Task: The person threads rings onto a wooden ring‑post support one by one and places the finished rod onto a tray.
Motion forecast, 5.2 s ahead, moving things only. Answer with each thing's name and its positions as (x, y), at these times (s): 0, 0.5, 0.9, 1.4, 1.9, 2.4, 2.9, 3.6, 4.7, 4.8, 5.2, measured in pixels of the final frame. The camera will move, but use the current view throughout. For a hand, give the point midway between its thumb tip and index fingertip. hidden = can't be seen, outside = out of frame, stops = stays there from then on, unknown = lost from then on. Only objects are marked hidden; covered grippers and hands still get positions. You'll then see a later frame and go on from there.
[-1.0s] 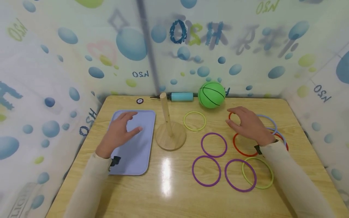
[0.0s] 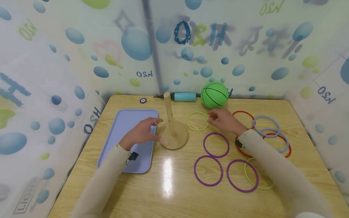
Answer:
yellow-green plastic ring: (197, 121) (197, 121) (198, 123) (198, 127) (199, 126) (198, 125) (200, 121) (199, 111) (171, 106) (170, 108) (172, 118)
right hand: (205, 118) (204, 122) (205, 123) (205, 124) (205, 123) (205, 120) (207, 117) (208, 107) (183, 100) (181, 103) (182, 114)

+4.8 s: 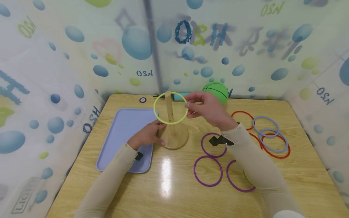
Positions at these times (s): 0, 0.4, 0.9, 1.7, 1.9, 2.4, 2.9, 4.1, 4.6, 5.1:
yellow-green plastic ring: (171, 108) (173, 118) (176, 127) (181, 132) stops
right hand: (182, 103) (183, 114) (184, 124) (188, 129) (189, 129) (194, 128) (208, 127) (256, 149) (258, 161) (261, 158)

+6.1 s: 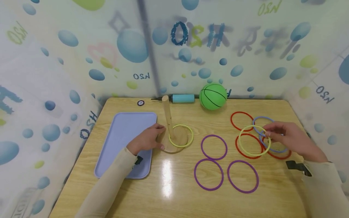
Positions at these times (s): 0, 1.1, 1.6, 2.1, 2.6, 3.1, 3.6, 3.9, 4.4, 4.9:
yellow-green plastic ring: (255, 141) (228, 124) (208, 113) (181, 104) (172, 111) (178, 120) (180, 127) (180, 131) (181, 134) (181, 135)
right hand: (262, 132) (236, 115) (218, 105) (193, 96) (182, 104) (186, 114) (187, 120) (186, 123) (185, 126) (186, 127)

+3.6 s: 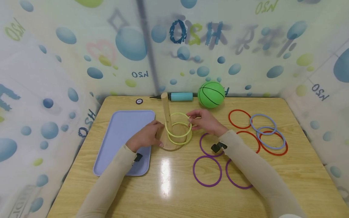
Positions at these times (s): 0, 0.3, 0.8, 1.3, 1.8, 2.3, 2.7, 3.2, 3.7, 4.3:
yellow-green plastic ring: (178, 125) (179, 129) (180, 132) stops
purple plastic ring: (212, 145) (212, 145) (212, 145) (212, 145) (212, 145) (212, 145) (212, 145) (213, 144) (208, 144) (201, 139)
right hand: (185, 118) (184, 121) (184, 124) (184, 125) (188, 125) (199, 126) (207, 129) (210, 134) (207, 133) (205, 129)

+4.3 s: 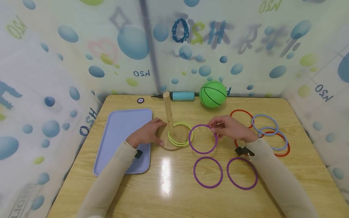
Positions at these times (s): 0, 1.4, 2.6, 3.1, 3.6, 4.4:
purple plastic ring: (203, 139) (173, 99) (179, 125) (181, 130) stops
right hand: (207, 129) (185, 94) (187, 120) (188, 125) (191, 128) (201, 144)

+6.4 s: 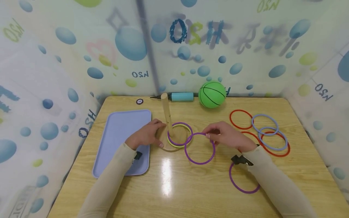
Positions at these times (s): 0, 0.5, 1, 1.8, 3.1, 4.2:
purple plastic ring: (200, 148) (194, 139) (185, 123) (171, 100) (178, 129) (180, 134)
right hand: (202, 136) (198, 126) (194, 111) (183, 95) (185, 122) (199, 126)

